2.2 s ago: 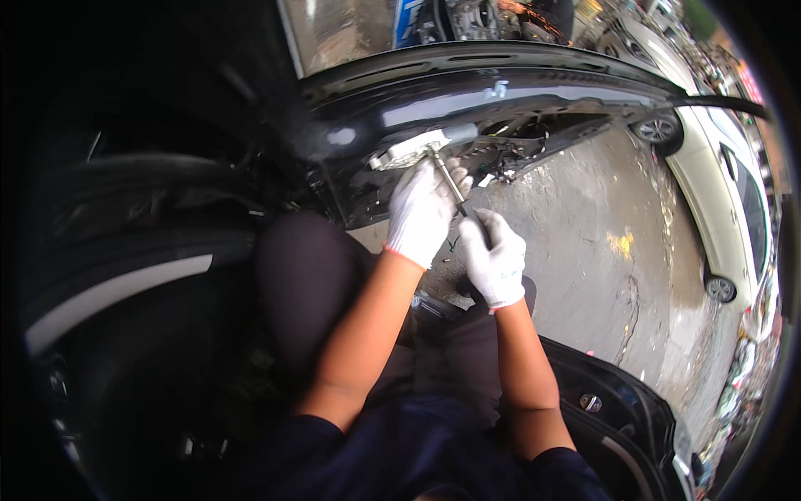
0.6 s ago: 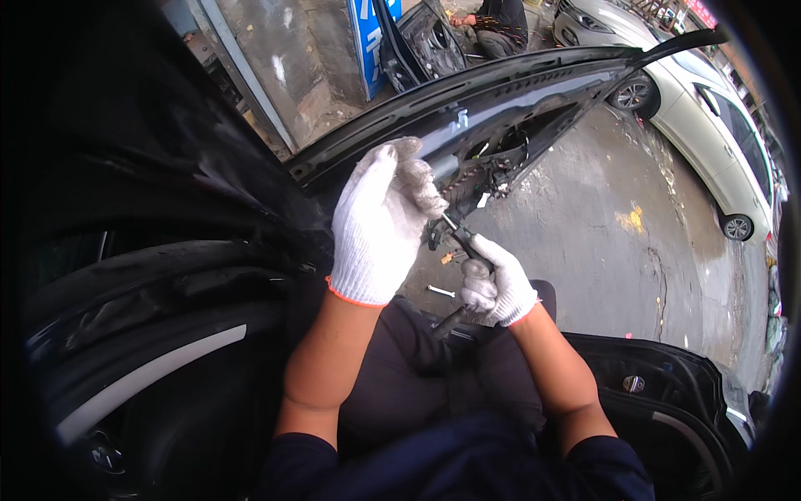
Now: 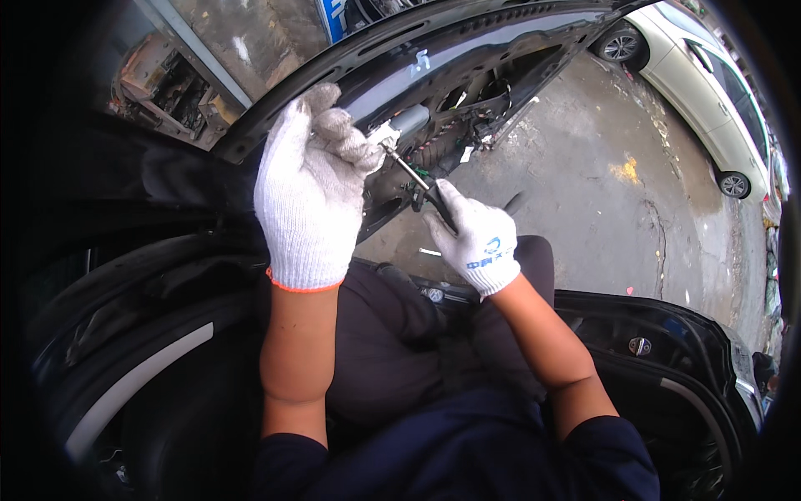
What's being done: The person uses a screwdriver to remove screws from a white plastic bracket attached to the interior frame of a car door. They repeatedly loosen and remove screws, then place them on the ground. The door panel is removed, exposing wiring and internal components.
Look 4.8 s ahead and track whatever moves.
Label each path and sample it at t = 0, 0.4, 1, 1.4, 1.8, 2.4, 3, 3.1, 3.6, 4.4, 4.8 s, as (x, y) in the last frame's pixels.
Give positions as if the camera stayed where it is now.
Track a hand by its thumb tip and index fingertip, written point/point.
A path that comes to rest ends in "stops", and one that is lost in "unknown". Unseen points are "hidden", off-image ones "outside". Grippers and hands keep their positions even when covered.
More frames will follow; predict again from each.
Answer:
left hand: (286, 104)/(332, 88) (272, 106)/(313, 89) (278, 104)/(320, 89) (288, 98)/(331, 87) (315, 105)/(358, 94) (557, 289)/(569, 308) (484, 381)/(479, 376) (480, 385)/(479, 379) (485, 371)/(479, 366) (487, 366)/(482, 360) (485, 364)/(479, 360)
right hand: (430, 220)/(440, 193) (431, 205)/(431, 195) (448, 192)/(427, 205) (449, 199)/(430, 222) (457, 189)/(423, 208) (452, 195)/(430, 204) (441, 193)/(429, 193) (465, 176)/(421, 190) (458, 183)/(421, 195) (425, 201)/(435, 176) (434, 204)/(435, 183)

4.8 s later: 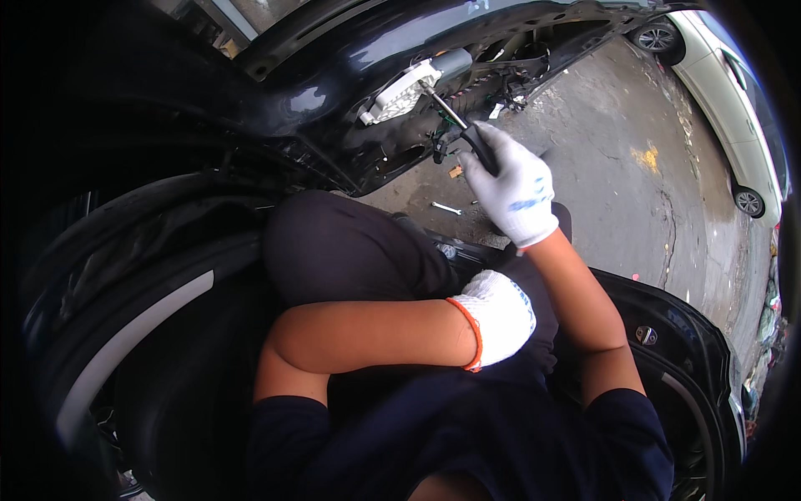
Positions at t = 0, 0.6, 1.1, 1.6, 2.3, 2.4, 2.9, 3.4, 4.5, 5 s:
left hand: (502, 330)/(496, 325) (492, 328)/(486, 324) (495, 317)/(485, 313) (498, 321)/(490, 312) (503, 320)/(495, 312) (501, 318)/(493, 310) (490, 316)/(493, 306) (491, 319)/(479, 315) (499, 320)/(491, 313) (390, 119)/(409, 117)

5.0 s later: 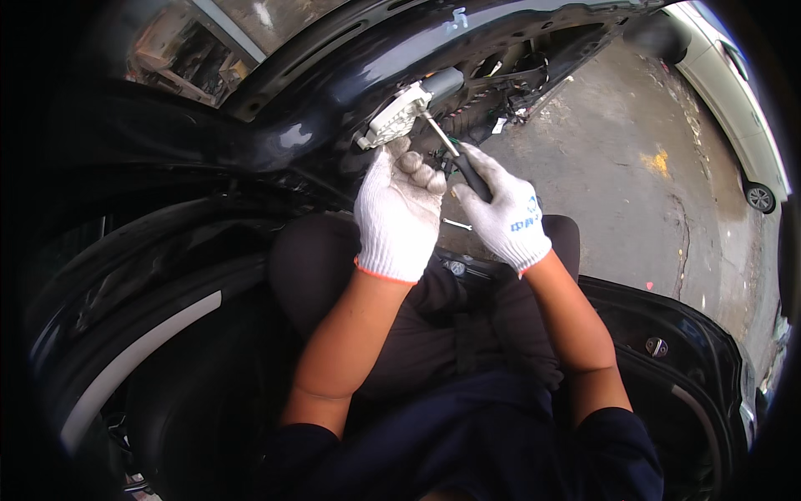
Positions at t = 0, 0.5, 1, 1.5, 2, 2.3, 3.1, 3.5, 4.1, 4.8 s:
black-handled screwdriver: (463, 164) (472, 227) (471, 230) (458, 218) (436, 194) (429, 193) (420, 188) (439, 186) (459, 195) (461, 197)
left hand: (385, 144)/(403, 141) (404, 137)/(424, 129) (401, 138)/(424, 130) (402, 135)/(426, 137) (394, 131)/(412, 133) (394, 128)/(413, 129) (381, 125)/(409, 124) (391, 125)/(412, 130) (406, 132)/(422, 137) (414, 129)/(427, 136)
right hand: (463, 189)/(469, 149) (479, 246)/(480, 218) (477, 244)/(476, 219) (456, 231)/(465, 208) (443, 205)/(439, 198) (434, 207)/(429, 193) (435, 196)/(427, 195) (469, 175)/(443, 189) (475, 179)/(452, 202) (474, 182)/(458, 202)

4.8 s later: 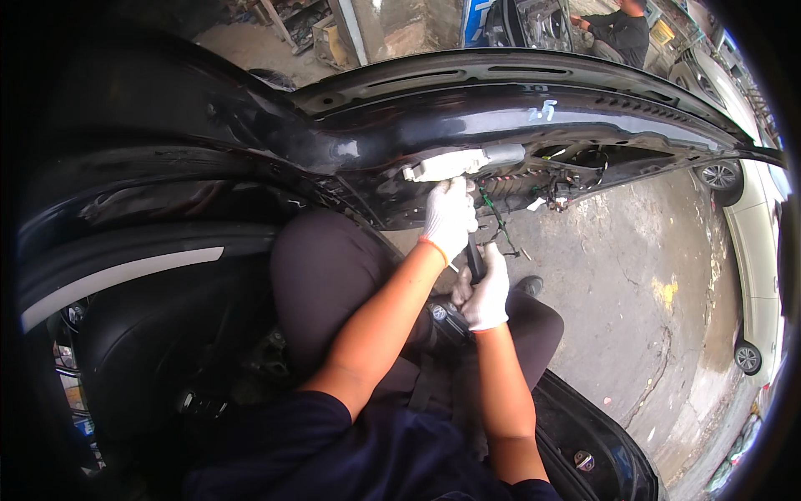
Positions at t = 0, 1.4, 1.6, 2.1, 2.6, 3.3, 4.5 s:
black-handled screwdriver: (473, 256) (508, 253) (510, 223) hidden hidden hidden (471, 231)
left hand: (460, 175)/(469, 187) (501, 264)/(504, 238) (480, 175)/(480, 172) (512, 169)/(505, 164) (512, 160)/(508, 151) (467, 190)/(479, 173) (290, 184)/(328, 160)
right hand: (491, 247)/(468, 257) (506, 225)/(495, 219) (520, 216)/(508, 210) (486, 214)/(480, 208) (477, 213)/(472, 207) (496, 244)/(497, 232) (483, 233)/(468, 235)

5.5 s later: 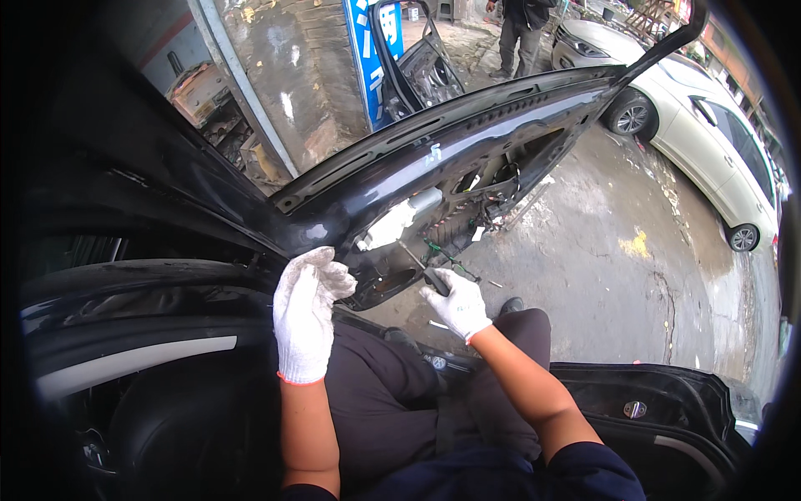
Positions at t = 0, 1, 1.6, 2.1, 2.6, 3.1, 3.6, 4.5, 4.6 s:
black-handled screwdriver: (432, 276) (430, 272) (430, 276) (427, 272) (427, 272) (424, 275) (428, 276) (412, 275) (412, 276)
left hand: (306, 267)/(325, 252) (317, 264)/(336, 252) (319, 265)/(336, 253) (318, 265)/(338, 254) (318, 265)/(337, 255) (317, 266)/(335, 255) (298, 265)/(324, 247) (298, 237)/(303, 228) (298, 236)/(302, 227)
right hand: (424, 288)/(435, 270) (428, 281)/(433, 278) (421, 288)/(436, 271) (429, 275)/(424, 280) (426, 277)/(429, 277) (429, 275)/(418, 284) (426, 284)/(426, 282) (411, 283)/(410, 279) (411, 283)/(409, 282)

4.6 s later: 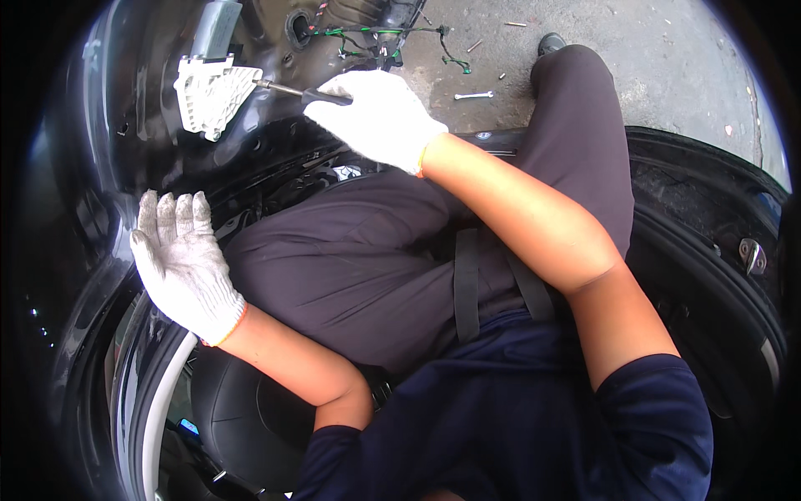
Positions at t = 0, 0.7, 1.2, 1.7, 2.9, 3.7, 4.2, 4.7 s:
black-handled screwdriver: (315, 96) (316, 98) (312, 87) (337, 90) (324, 72) (343, 70) (356, 77) (356, 76)
left hand: (129, 236)/(151, 194) (141, 243)/(156, 200) (163, 216)/(178, 174) (176, 229)/(183, 193) (181, 218)/(188, 180) (180, 220)/(188, 185) (178, 224)/(183, 187) (183, 210)/(191, 178)
right hand: (312, 111)/(325, 101) (313, 114)/(325, 111) (314, 83)/(331, 98) (328, 120)/(347, 82) (384, 76)/(320, 65) (398, 80)/(347, 49) (404, 100)/(357, 56) (398, 99)/(358, 59)

